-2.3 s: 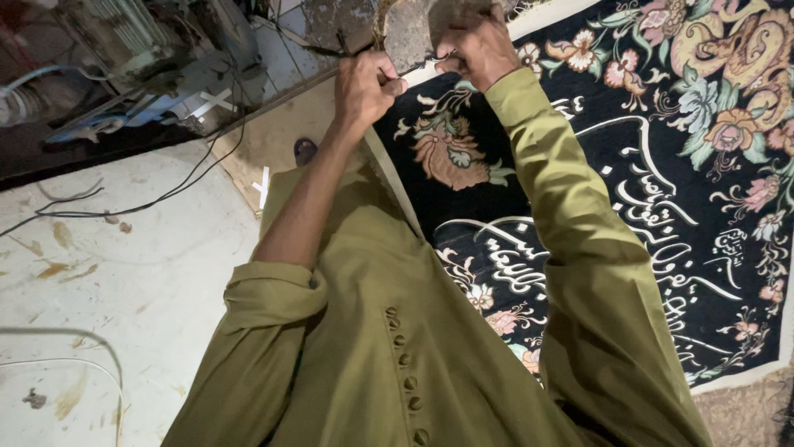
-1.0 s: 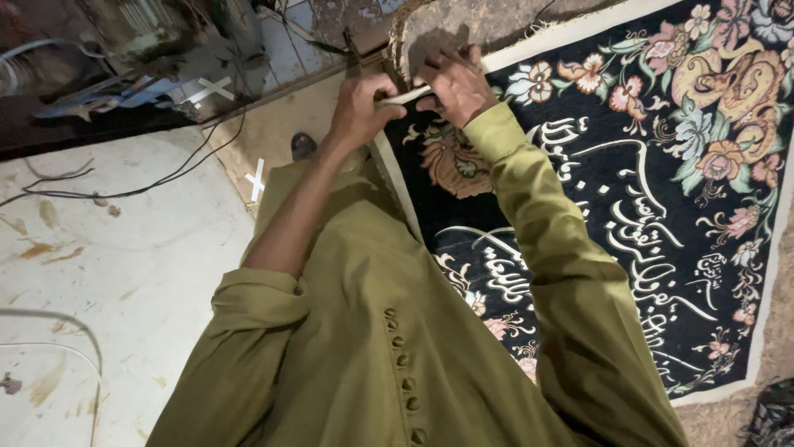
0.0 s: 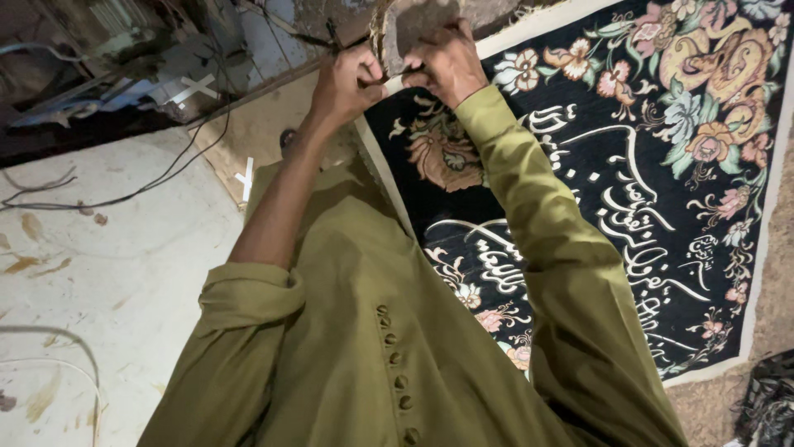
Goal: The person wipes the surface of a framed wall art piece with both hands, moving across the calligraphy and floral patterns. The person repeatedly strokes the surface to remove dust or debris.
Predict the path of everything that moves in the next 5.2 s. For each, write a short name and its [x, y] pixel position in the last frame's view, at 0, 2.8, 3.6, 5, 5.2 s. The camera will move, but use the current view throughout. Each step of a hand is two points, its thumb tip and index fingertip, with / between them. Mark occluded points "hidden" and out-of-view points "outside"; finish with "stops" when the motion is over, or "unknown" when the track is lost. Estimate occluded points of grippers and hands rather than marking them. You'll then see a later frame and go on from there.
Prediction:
black calligraphy tapestry with floral border: [608, 205] [590, 192] [570, 242] [557, 217] [556, 219]
left hand: [389, 88]/[378, 72] [362, 96]/[356, 86] [379, 106]/[374, 87] [353, 57]/[350, 39] [359, 69]/[350, 54]
right hand: [404, 85]/[408, 62] [665, 9]/outside [482, 299]/[504, 319] [491, 381]/[487, 368] [493, 380]/[487, 365]

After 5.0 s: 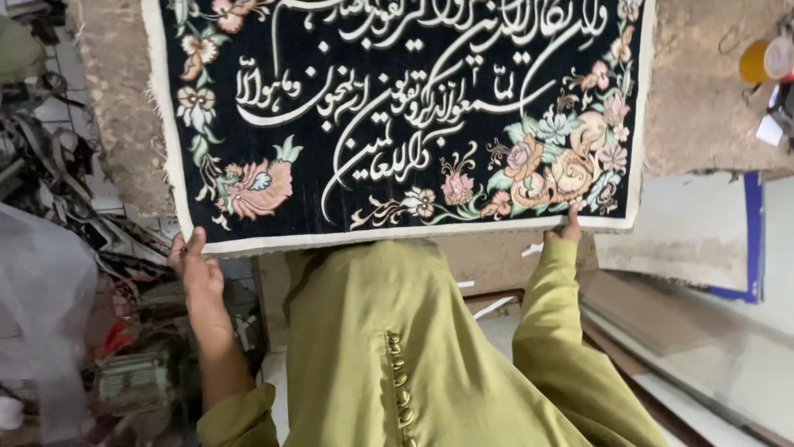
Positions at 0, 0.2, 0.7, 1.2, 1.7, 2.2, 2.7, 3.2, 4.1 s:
black calligraphy tapestry with floral border: [403, 75] [404, 77] [410, 78] [413, 80] [407, 94] [410, 110] [411, 118] [412, 121] [408, 146]
left hand: [200, 222]/[188, 219] [210, 221]/[199, 223] [215, 217]/[204, 216] [216, 212]/[204, 211] [212, 213]/[199, 212] [340, 222]/[326, 210] [345, 214]/[327, 207] [335, 215]/[323, 200] [334, 207]/[327, 203]
right hand: [578, 191]/[566, 189] [575, 189]/[561, 188] [578, 188]/[566, 202] [579, 186]/[562, 191] [569, 186]/[555, 186] [478, 201]/[478, 201] [484, 198]/[483, 199] [484, 199]/[481, 197] [352, 207]/[343, 204]

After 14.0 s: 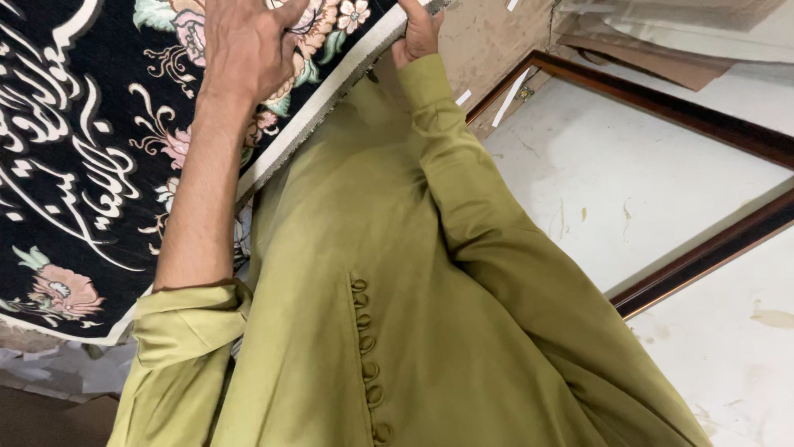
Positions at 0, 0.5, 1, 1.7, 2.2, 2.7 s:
black calligraphy tapestry with floral border: [105, 124] [102, 129] [107, 109] [156, 110] [197, 92] [186, 55]
left hand: [288, 32]/[305, 1] [291, 34]/outside [294, 40]/outside [289, 46]/outside [346, 18]/outside outside

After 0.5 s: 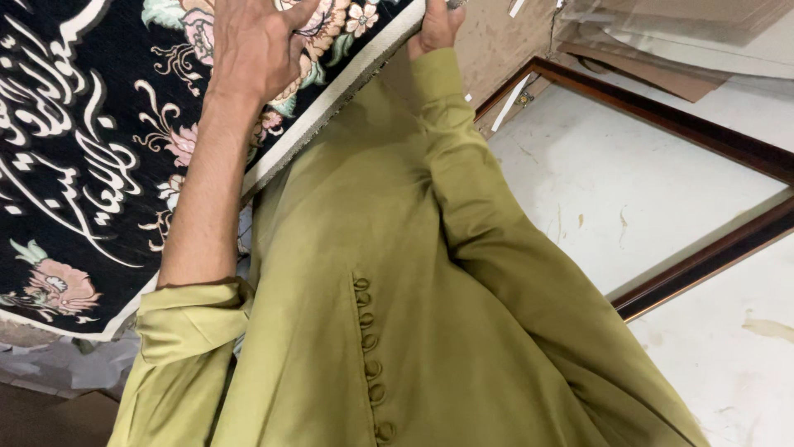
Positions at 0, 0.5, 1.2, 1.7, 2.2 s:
black calligraphy tapestry with floral border: [105, 124] [111, 104] [159, 106] [201, 89] [191, 52]
left hand: [297, 35]/outside [300, 41]/[317, 1] [295, 46]/[327, 0] [352, 20]/outside outside

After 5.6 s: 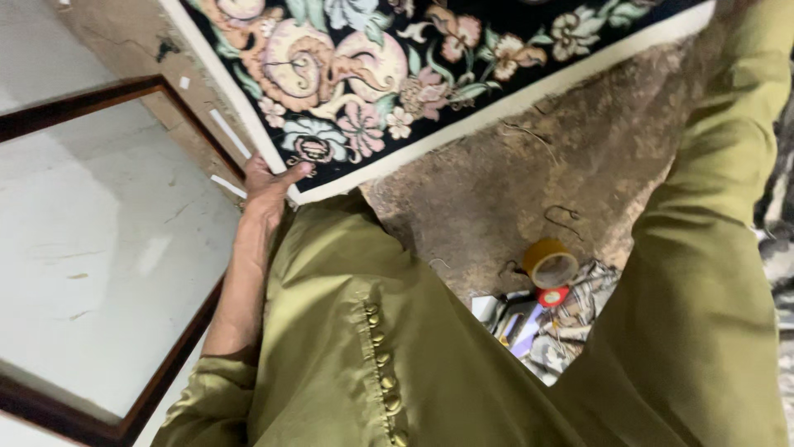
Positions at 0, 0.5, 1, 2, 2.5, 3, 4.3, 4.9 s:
black calligraphy tapestry with floral border: [397, 62] [390, 53] [409, 36] outside outside [454, 8] outside outside
left hand: [311, 167]/[295, 144] [308, 168]/[291, 143] [314, 166]/[303, 146] [330, 155]/[319, 133] [338, 159]/[325, 133] [321, 142]/[313, 114] [276, 57]/[279, 46] outside

